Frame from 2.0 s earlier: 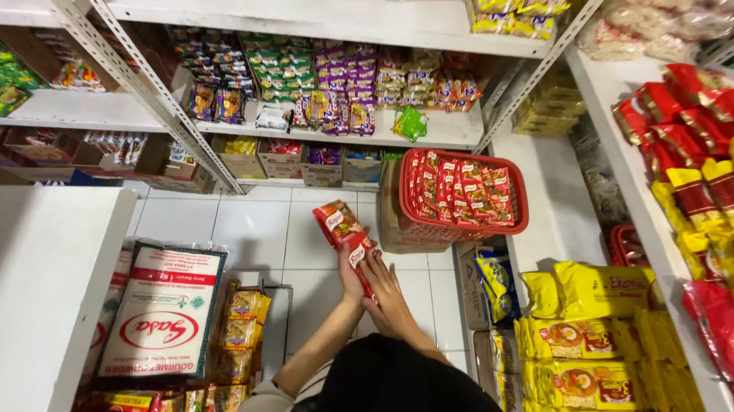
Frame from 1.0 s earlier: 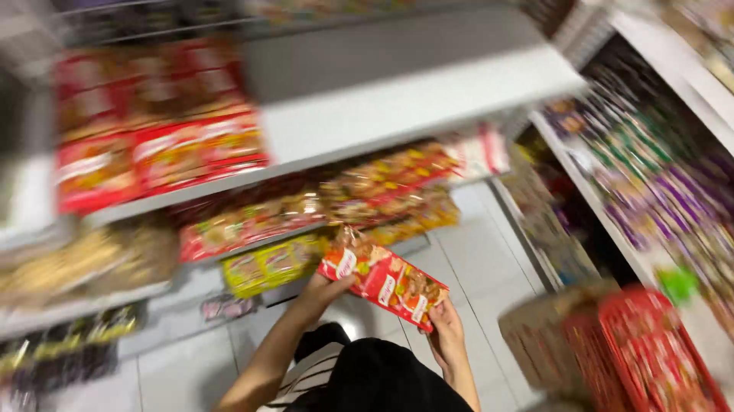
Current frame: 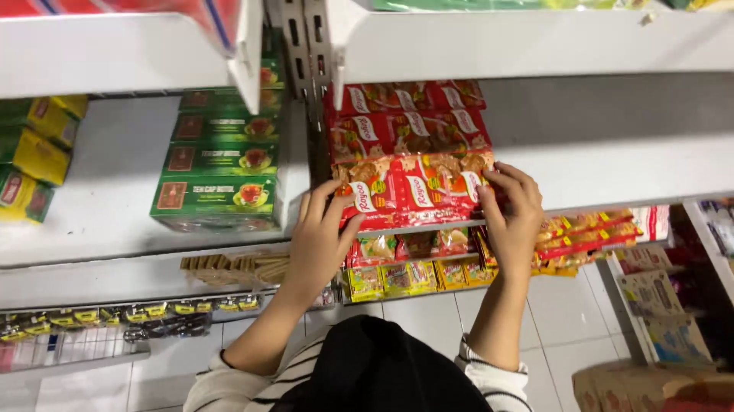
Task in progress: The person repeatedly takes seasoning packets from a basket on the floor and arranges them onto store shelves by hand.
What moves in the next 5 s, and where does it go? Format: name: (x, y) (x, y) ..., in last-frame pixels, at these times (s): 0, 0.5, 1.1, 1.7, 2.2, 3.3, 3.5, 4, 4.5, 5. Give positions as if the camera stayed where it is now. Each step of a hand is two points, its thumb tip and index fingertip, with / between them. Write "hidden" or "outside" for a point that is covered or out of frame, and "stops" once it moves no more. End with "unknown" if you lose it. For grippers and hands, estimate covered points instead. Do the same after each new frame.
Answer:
red Royco seasoning packet strip: (415, 189) (422, 167) stops
red Royco seasoning packet strip: hidden hidden hidden hidden hidden outside outside outside (643, 368) (556, 386)
left hand: (362, 216)/(352, 196) (445, 285)/(459, 280) (615, 404)/(631, 395) outside outside outside outside outside (647, 370)/(662, 359) (575, 407)/(599, 388)
right hand: (482, 187)/(487, 172) (521, 275)/(528, 264) outside outside outside outside outside outside outside/(702, 374) outside/(631, 393)

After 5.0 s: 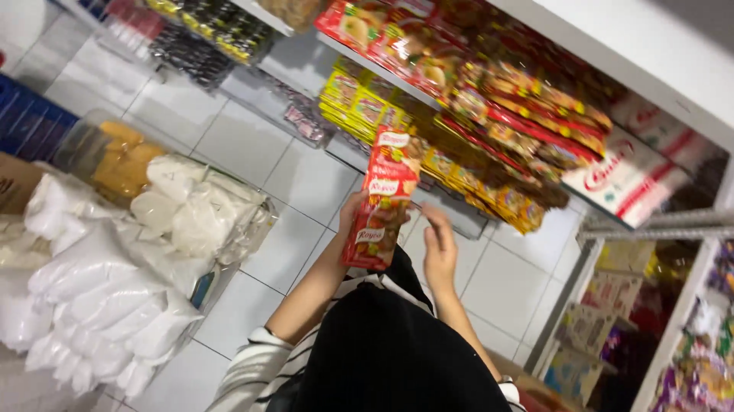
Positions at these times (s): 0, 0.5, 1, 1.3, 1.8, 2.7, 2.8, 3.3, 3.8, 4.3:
red Royco seasoning packet strip: (382, 200) (380, 145) (372, 79) outside outside outside stops
left hand: (366, 186)/(402, 192) (329, 98)/(362, 95) outside outside outside outside outside (502, 82)/(541, 60) (519, 231)/(560, 238) (562, 235)/(584, 248)
right hand: (426, 226)/(425, 208) (385, 78)/(389, 60) outside outside outside outside outside (500, 93)/(553, 79) (521, 240)/(561, 248) (549, 243)/(574, 249)

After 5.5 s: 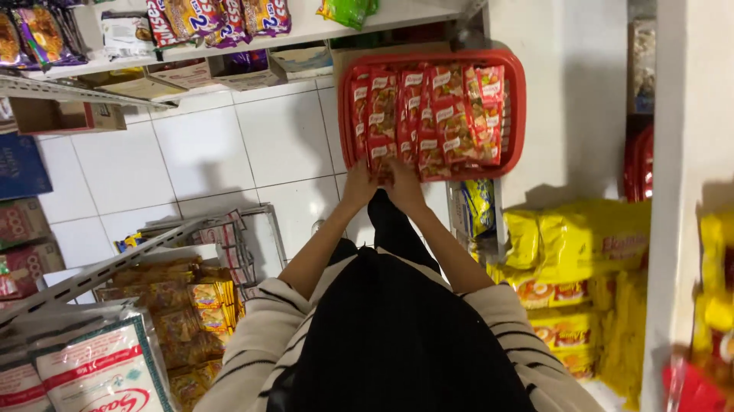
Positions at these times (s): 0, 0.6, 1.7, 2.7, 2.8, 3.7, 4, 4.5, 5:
red Royco seasoning packet strip: (382, 124) (386, 129) (291, 411) outside outside outside outside outside outside
left hand: (374, 174)/(366, 153) (388, 172)/(373, 148) (279, 397)/(268, 371) outside outside outside outside outside outside
right hand: (387, 180)/(387, 157) (392, 167)/(388, 140) outside outside outside outside outside outside outside

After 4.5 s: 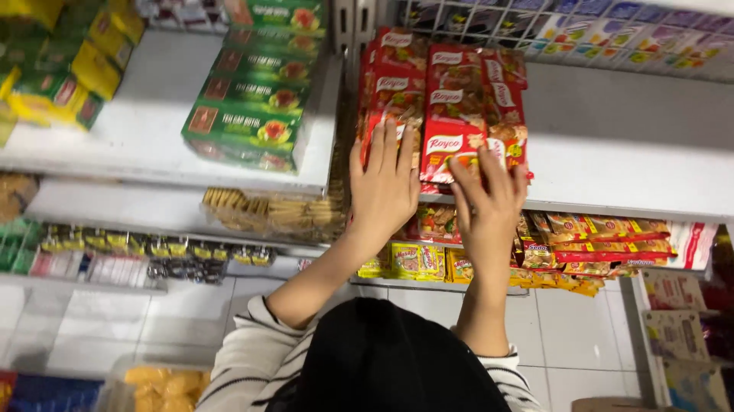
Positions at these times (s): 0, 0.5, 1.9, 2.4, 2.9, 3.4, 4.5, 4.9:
red Royco seasoning packet strip: (453, 112) (444, 128) stops
left hand: (415, 170)/(407, 127) (413, 180)/(411, 143) outside outside outside outside outside outside
right hand: (453, 183)/(454, 159) (460, 198)/(465, 172) outside outside outside outside outside outside

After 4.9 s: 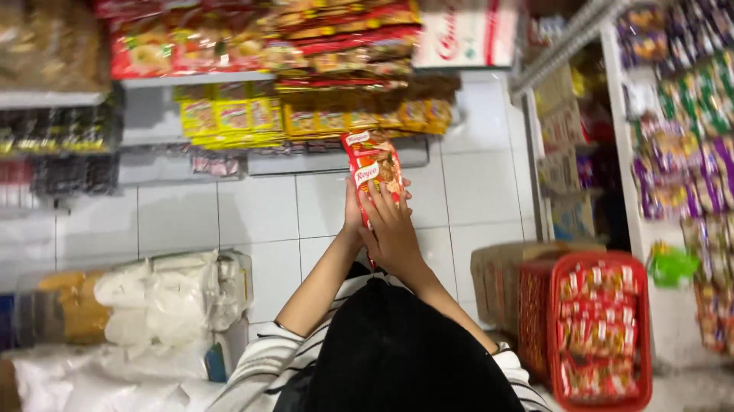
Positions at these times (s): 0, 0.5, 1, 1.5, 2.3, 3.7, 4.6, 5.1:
red Royco seasoning packet strip: (376, 189) (305, 201) (221, 137) outside outside hidden hidden hidden
left hand: (343, 175)/(394, 167) (295, 238)/(333, 208) (219, 180)/(243, 161) outside outside (373, 291)/(400, 285) (537, 329)/(559, 331) (581, 310)/(593, 312)
right hand: (359, 226)/(361, 191) (317, 147)/(316, 145) (237, 92)/(244, 31) outside outside (392, 318)/(412, 307) (541, 364)/(559, 361) (597, 346)/(610, 343)

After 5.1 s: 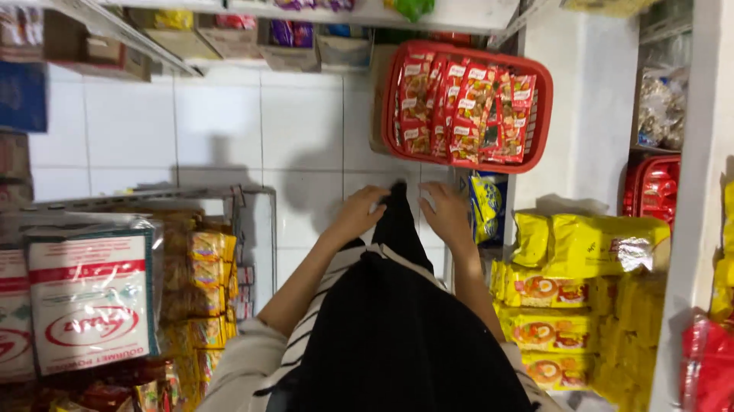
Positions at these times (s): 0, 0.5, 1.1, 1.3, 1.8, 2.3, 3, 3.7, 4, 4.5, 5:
red Royco seasoning packet strip: (414, 103) (407, 133) (409, 132) (413, 131) (378, 158) (348, 269) outside outside outside outside outside
left hand: (383, 211)/(388, 194) (410, 176)/(400, 158) (405, 162)/(399, 158) (401, 162)/(400, 155) (346, 182)/(378, 154) (329, 326)/(335, 289) outside outside outside outside outside
right hand: (421, 203)/(421, 188) (410, 151)/(416, 139) (418, 131)/(410, 139) (417, 139)/(417, 144) (406, 164)/(392, 157) (347, 336)/(323, 316) outside outside outside outside outside

